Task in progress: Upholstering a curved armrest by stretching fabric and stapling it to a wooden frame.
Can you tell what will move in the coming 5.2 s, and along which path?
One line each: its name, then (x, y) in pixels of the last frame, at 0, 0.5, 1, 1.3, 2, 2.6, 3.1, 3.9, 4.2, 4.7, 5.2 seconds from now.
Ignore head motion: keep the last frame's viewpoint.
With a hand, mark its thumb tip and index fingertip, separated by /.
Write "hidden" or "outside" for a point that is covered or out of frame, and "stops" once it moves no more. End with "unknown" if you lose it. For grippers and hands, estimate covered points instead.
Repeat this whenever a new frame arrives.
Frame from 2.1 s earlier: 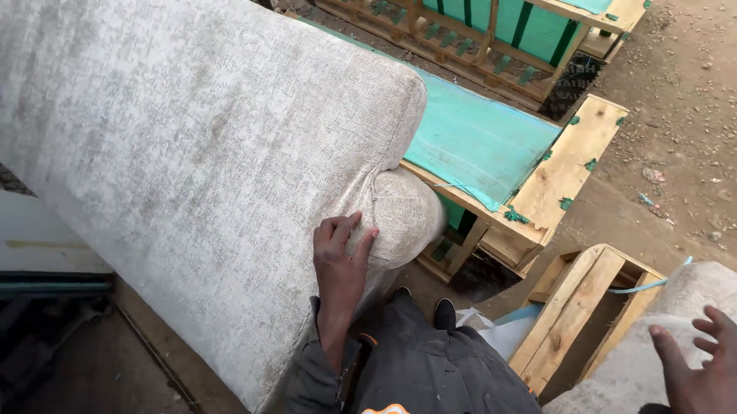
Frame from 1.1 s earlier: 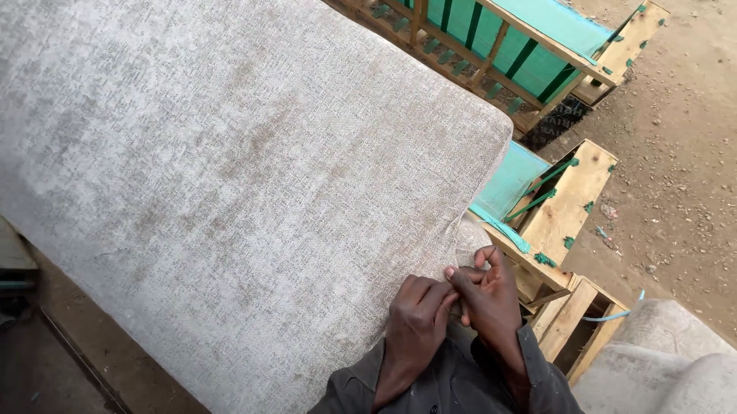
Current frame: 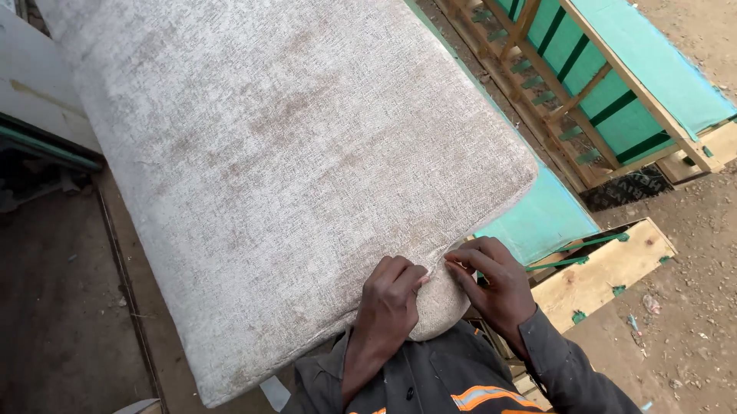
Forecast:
blue pneumatic staple gun: hidden hidden hidden hidden hidden hidden outside outside (598, 395) (489, 277) (498, 306)
left hand: (419, 278)/(424, 275) (420, 271)/(426, 266) (423, 275)/(429, 267) (420, 279)/(430, 277) (427, 286)/(428, 269) (432, 313)/(442, 279) (431, 319)/(445, 287) (427, 314)/(434, 270) (423, 312)/(430, 268) (407, 302)/(416, 263) (408, 299)/(418, 260)
right hand: (449, 268)/(446, 257) (430, 266)/(428, 258) (434, 262)/(426, 266) (444, 253)/(428, 261) (451, 248)/(436, 237) outside outside outside outside/(591, 396) (490, 307)/(496, 262) (525, 334)/(506, 279)

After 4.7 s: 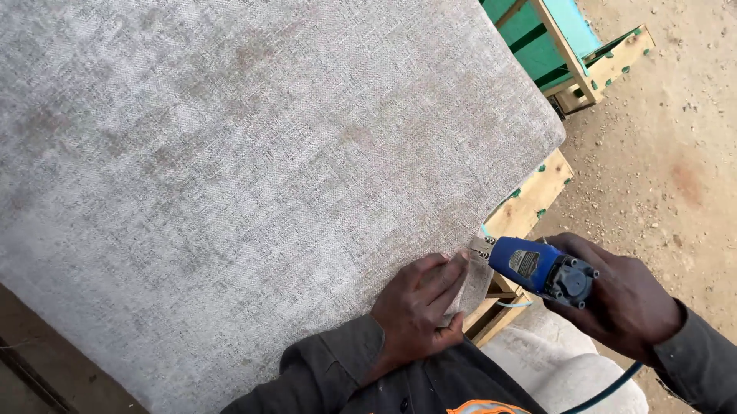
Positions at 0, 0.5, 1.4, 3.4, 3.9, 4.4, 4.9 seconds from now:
blue pneumatic staple gun: (539, 269) (532, 288) (534, 295) hidden hidden hidden hidden
left hand: (461, 311)/(468, 268) (463, 308)/(467, 263) (459, 305)/(470, 265) (479, 286)/(484, 284) (485, 296)/(494, 289) (495, 310)/(472, 308) (487, 298)/(481, 299)
right hand: (547, 301)/(542, 252) (565, 313)/(537, 260) (567, 322)/(539, 267) unknown

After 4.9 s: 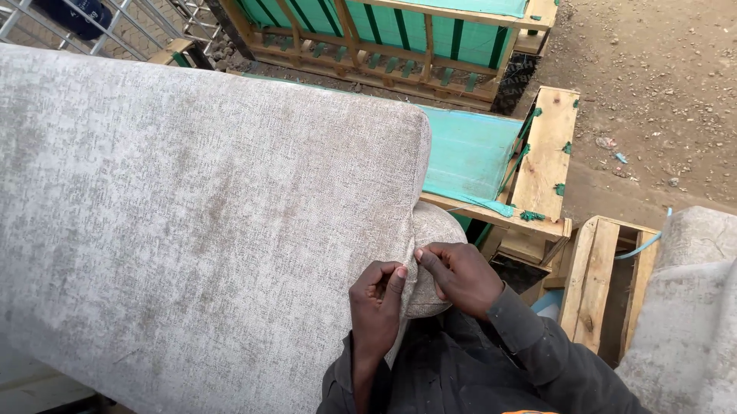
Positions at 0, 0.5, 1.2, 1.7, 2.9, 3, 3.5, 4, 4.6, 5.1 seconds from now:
left hand: (403, 269)/(408, 272) (420, 286)/(416, 287) (412, 235)/(410, 239) (405, 235)/(410, 243) (418, 242)/(417, 239) (414, 239)/(415, 239) (414, 242)/(390, 235) (414, 245)/(400, 232) (421, 256)/(406, 236) (419, 262)/(405, 241)
right hand: (417, 255)/(429, 284) (423, 255)/(421, 258) (422, 245)/(421, 267) (406, 252)/(416, 261) (419, 256)/(426, 257) (418, 254)/(427, 262) (434, 251)/(456, 250) (433, 251)/(455, 249) (439, 255)/(452, 253) (694, 350)/(707, 353)

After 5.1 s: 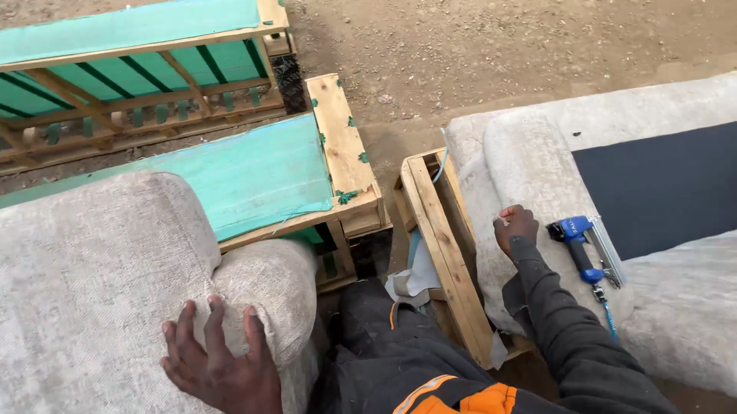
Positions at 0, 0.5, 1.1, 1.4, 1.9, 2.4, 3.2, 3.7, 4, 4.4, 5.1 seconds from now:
blue pneumatic staple gun: (584, 244) (583, 237) (478, 190) (133, 371) outside (77, 384) (119, 355) (109, 353) (119, 349) (136, 338) (82, 394)
left hand: (250, 310)/(221, 302) (251, 304)/(224, 294) (246, 306)/(214, 298) (238, 312)/(201, 307) (225, 318)/(190, 315) (220, 316)/(189, 311) (225, 313)/(191, 308) (222, 315)/(189, 310) (221, 317)/(189, 311) (225, 316)/(188, 310) (227, 316)/(189, 311)
right hand: (496, 218)/(502, 215) (556, 256)/(600, 237) (493, 200)/(511, 196) (340, 216)/(313, 226) (264, 239)/(235, 253) (265, 239)/(250, 249) (276, 223)/(265, 236) (270, 215)/(255, 240) (278, 218)/(261, 237) (289, 215)/(267, 232) (257, 249)/(274, 259)

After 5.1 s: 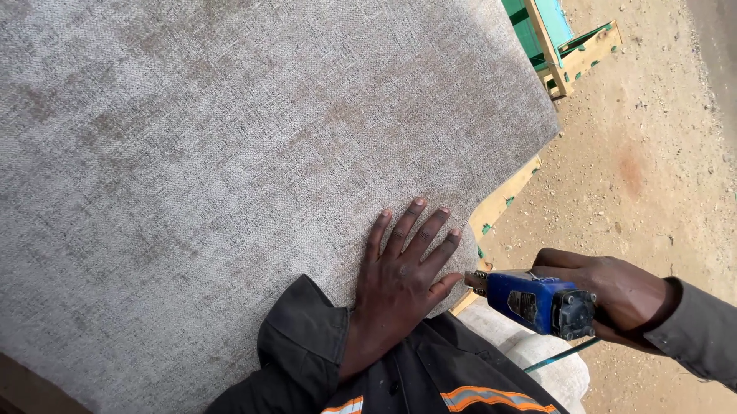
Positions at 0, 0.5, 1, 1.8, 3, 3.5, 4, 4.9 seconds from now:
blue pneumatic staple gun: (538, 302) (524, 291) (521, 294) (524, 284) hidden hidden hidden hidden
left hand: (458, 272)/(457, 236) (464, 280)/(457, 236) (461, 279)/(457, 233) (466, 279)/(456, 240) (480, 284)/(472, 238) (484, 289)/(490, 243) (467, 319)/(467, 299) (461, 319)/(456, 298)
right hand: (560, 298)/(533, 301) (552, 285)/(508, 269) (547, 293)/(509, 267) (540, 297)/(522, 284) unknown

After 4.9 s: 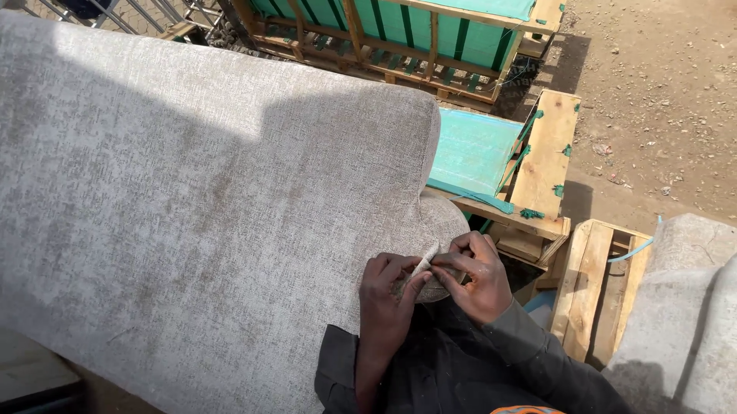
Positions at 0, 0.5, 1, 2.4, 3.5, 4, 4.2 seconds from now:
left hand: (427, 273)/(421, 260) (419, 266)/(429, 270) (410, 302)/(403, 280) (407, 301)/(403, 289) (422, 274)/(422, 263) (429, 269)/(419, 266) (423, 267)/(420, 265)
right hand: (434, 269)/(433, 257) (437, 261)/(427, 251) (437, 287)/(420, 261) (450, 269)/(425, 268) (433, 264)/(421, 259) stops

